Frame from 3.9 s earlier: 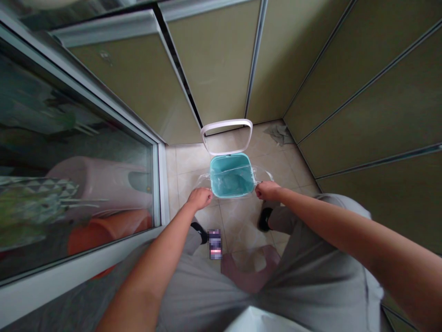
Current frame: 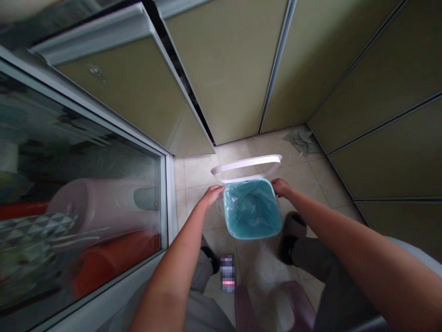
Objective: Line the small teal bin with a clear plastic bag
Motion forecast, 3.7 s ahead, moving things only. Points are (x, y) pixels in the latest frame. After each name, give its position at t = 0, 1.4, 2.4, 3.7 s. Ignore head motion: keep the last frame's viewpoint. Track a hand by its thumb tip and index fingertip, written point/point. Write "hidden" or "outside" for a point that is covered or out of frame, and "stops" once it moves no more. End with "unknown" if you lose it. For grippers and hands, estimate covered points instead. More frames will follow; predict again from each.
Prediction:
white hinged bin rim: (247, 169) (247, 169) (251, 172) (252, 209)
right hand: (267, 189)/(269, 191) (277, 217)/(285, 223) (278, 169)/(273, 163) (245, 220)/(244, 207)

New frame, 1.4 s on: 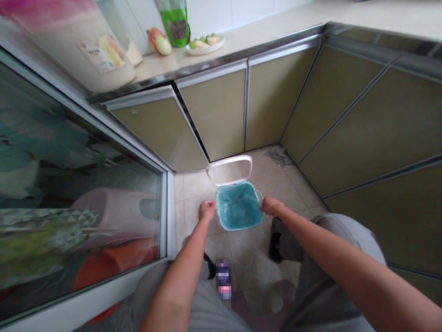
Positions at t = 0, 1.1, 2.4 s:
white hinged bin rim: (230, 170) (233, 170) (237, 200)
right hand: (259, 210)/(264, 213) (253, 171)/(251, 168) (236, 218)/(234, 209)

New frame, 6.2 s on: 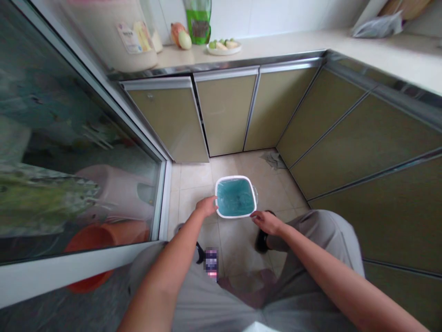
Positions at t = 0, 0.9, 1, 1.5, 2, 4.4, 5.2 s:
clear plastic bag: (235, 197) (235, 197) (235, 197) (235, 197) (235, 197) (237, 194) (251, 227)
left hand: (218, 207)/(218, 198) (245, 161)/(208, 98) (230, 150)/(206, 112) (207, 188)/(207, 187) (209, 212)/(207, 213) (208, 190)/(204, 197) (198, 212)/(200, 204)

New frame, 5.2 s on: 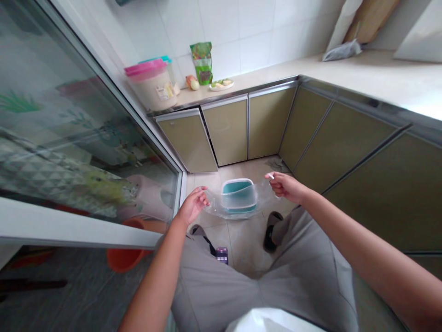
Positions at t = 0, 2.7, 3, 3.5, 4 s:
clear plastic bag: (238, 198) (238, 223) (237, 223) (239, 225) (241, 230)
left hand: (204, 191)/(206, 189) (212, 202)/(214, 205) (211, 202)/(210, 203) (224, 209)/(226, 203) (225, 214)/(228, 210)
right hand: (270, 182)/(266, 177) (265, 202)/(264, 203) (263, 203)/(264, 202) (248, 213)/(245, 210) (251, 208)/(250, 211)

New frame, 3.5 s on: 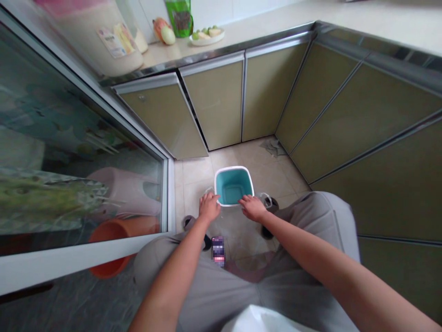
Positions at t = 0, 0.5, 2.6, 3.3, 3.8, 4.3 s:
white hinged bin rim: (233, 185) (233, 185) (233, 185) (233, 185) (228, 177) (224, 166)
left hand: (218, 204)/(219, 197) (219, 209)/(222, 203) (121, 173)/(177, 177) (197, 149)/(197, 158) (205, 193)/(206, 194) (208, 197)/(210, 192)
right hand: (245, 207)/(241, 203) (248, 200)/(246, 202) (313, 108)/(277, 151) (241, 151)/(246, 161) (243, 190)/(241, 192) (238, 166)/(237, 166)

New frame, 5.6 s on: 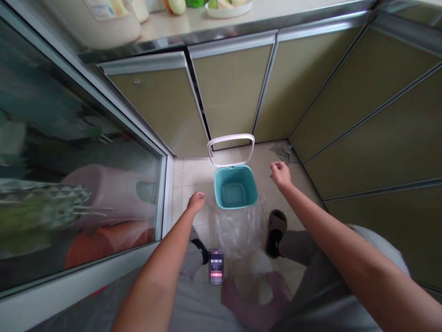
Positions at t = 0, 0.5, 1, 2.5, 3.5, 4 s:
clear plastic bag: (238, 231) (238, 232) (235, 230) (255, 292) (250, 224) (248, 196)

